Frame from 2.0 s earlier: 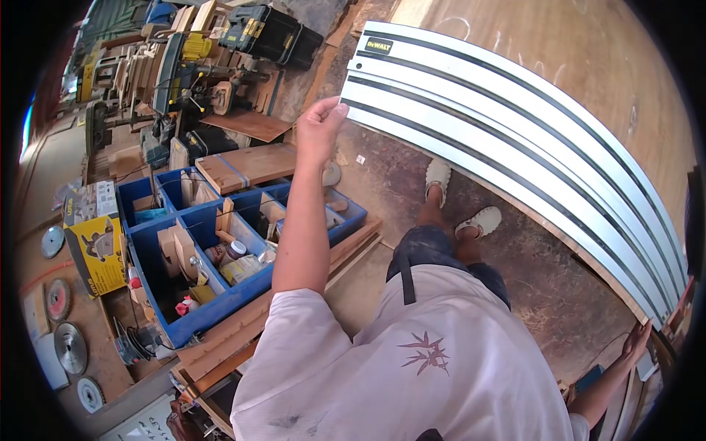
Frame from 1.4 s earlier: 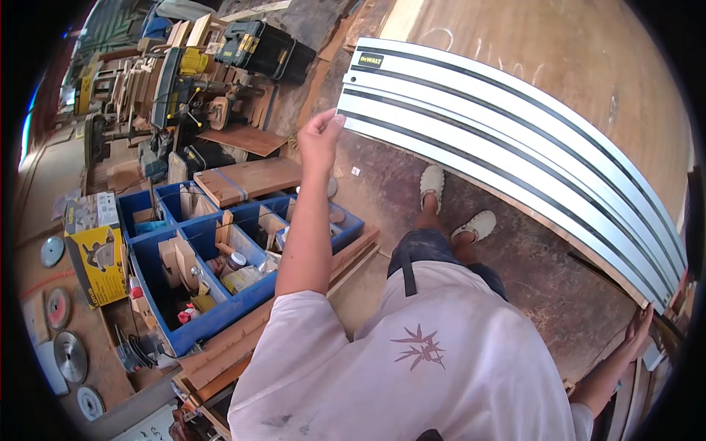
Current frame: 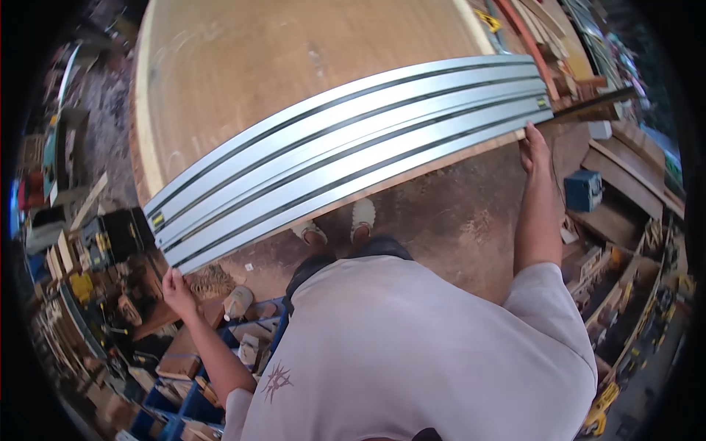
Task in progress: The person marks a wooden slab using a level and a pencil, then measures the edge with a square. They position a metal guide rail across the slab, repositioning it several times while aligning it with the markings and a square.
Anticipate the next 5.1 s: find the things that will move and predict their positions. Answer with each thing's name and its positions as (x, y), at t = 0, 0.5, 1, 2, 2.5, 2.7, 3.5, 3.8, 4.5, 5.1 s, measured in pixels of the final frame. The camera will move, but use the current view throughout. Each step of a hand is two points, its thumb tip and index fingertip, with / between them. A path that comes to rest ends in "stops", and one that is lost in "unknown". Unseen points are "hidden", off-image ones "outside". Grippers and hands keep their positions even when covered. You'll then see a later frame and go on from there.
silver metal guide rail with black stripes: (344, 138) (383, 128) (409, 121) (412, 114) (403, 118) (397, 119) (312, 146) (308, 147) (299, 152) (295, 149)

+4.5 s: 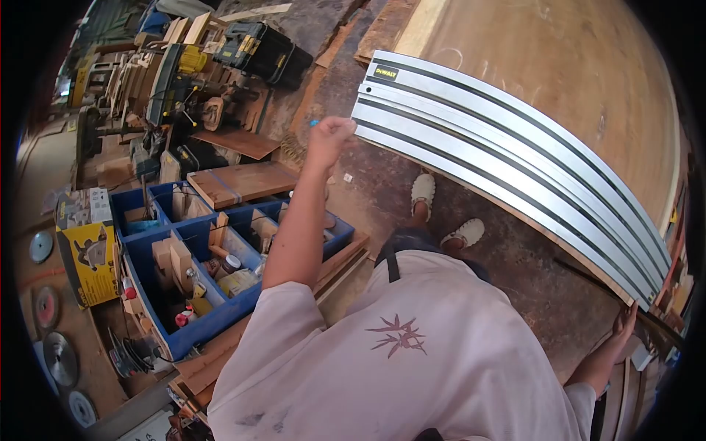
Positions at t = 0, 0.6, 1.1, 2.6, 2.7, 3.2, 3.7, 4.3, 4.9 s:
silver metal guide rail with black stripes: (532, 160) (531, 156) (533, 158) (570, 197) (572, 196) (568, 191) (569, 198) (561, 191) (585, 198)
left hand: (351, 123)/(352, 124) (354, 123)/(352, 127) (353, 124)/(349, 128) (351, 122)/(349, 114) (352, 123)/(350, 115) (350, 122)/(346, 110) (352, 124)/(352, 111) (353, 94)/(353, 64) (567, 208)/(576, 219)
right hand: (638, 301)/(632, 300) (639, 302)/(632, 298) (638, 303)/(632, 299) (640, 296)/(644, 295) (641, 290)/(643, 296) (631, 279)/(641, 292) (625, 271)/(638, 278) stops

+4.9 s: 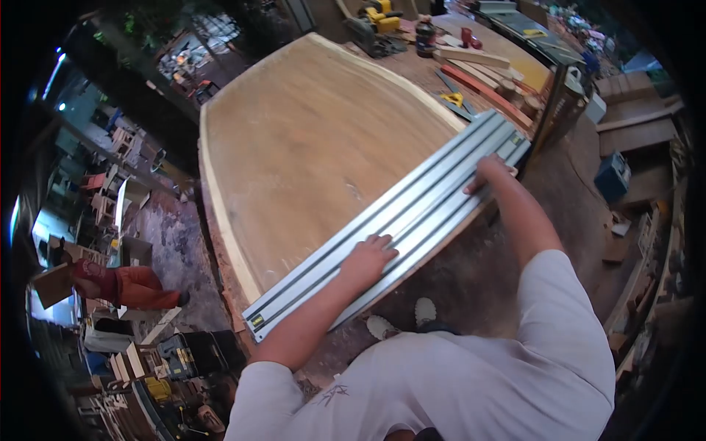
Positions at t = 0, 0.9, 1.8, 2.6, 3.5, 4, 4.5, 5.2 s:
silver metal guide rail with black stripes: (399, 224) (396, 241) (387, 246) (350, 275) stops
left hand: (380, 261)/(395, 253) (377, 259)/(390, 258) (376, 260)/(387, 256) (215, 328)/(214, 321) (209, 316)/(212, 311) stops
right hand: (466, 192)/(484, 164) (477, 298)/(501, 288) (401, 392)/(420, 388) (325, 401)/(344, 405) (285, 397)/(301, 404) (268, 404)/(279, 411) stops

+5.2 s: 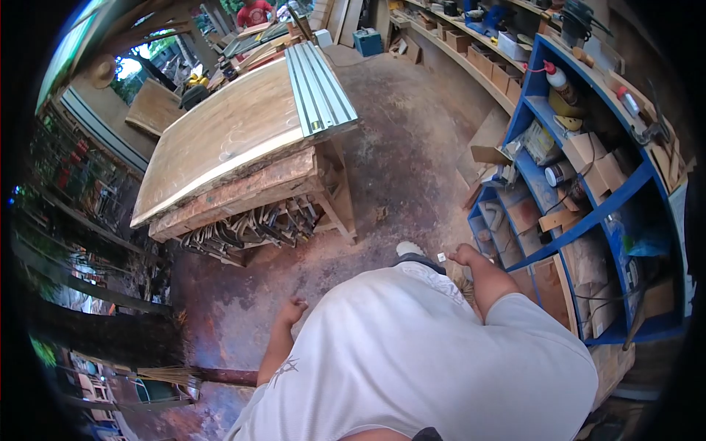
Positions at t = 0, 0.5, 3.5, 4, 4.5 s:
left hand: (307, 305)/(303, 301) (316, 326)/(311, 322) (367, 310)/(360, 300) (367, 312)/(359, 303) (364, 318)/(355, 312)
right hand: (445, 257)/(459, 252) (446, 272)/(458, 268) unknown

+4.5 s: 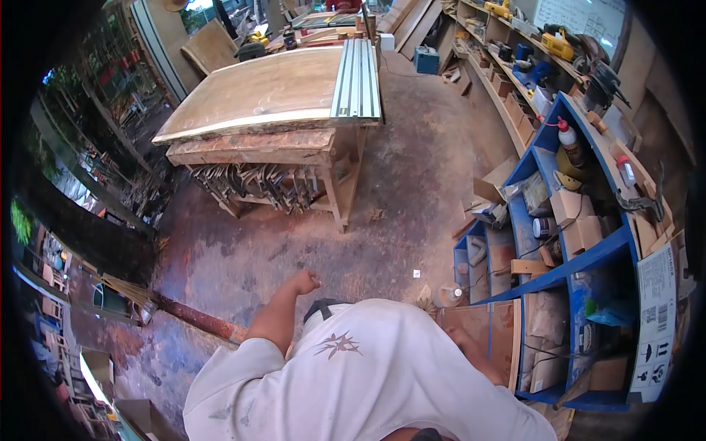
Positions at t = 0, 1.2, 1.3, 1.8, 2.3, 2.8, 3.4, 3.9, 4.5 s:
left hand: (322, 286)/(317, 279) (321, 295)/(316, 288) (321, 296)/(316, 289) (321, 296)/(315, 289) (317, 296)/(313, 290) (303, 294)/(299, 288) (263, 285)/(263, 281) (285, 245)/(286, 244) (333, 112)/(330, 110)
right hand: (441, 330)/(441, 337) (441, 335)/(441, 342) (441, 334)/(441, 340) (441, 337)/(441, 341) (441, 335)/(442, 343) (428, 331)/(429, 335) (389, 302)/(389, 308) (404, 293)/(406, 300) (407, 150)/(405, 157)

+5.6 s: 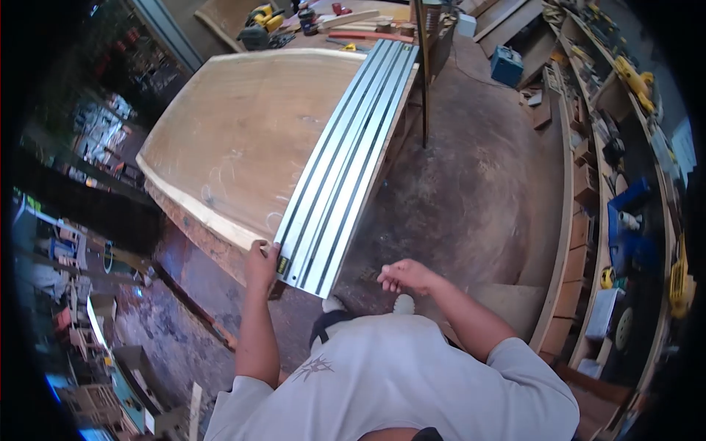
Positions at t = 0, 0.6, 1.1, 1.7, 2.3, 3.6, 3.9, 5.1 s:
silver metal guide rail with black stripes: (347, 154) (339, 161) (357, 139) (351, 153) (356, 137) (370, 109) (355, 110) (327, 73)
left hand: (277, 246)/(265, 245) (315, 293)/(314, 296) (312, 294)/(320, 296) (308, 292)/(310, 293) (308, 292)/(312, 292) (287, 298)/(291, 293) (277, 299)/(276, 295) (293, 93)/(284, 97)
right hand: (384, 269)/(381, 281) (422, 134)/(421, 140) (405, 54)/(408, 60) (412, 59)/(410, 64) (412, 58)/(409, 63) (415, 46)/(413, 49) (392, 66)/(387, 67) (409, 43)/(400, 49)

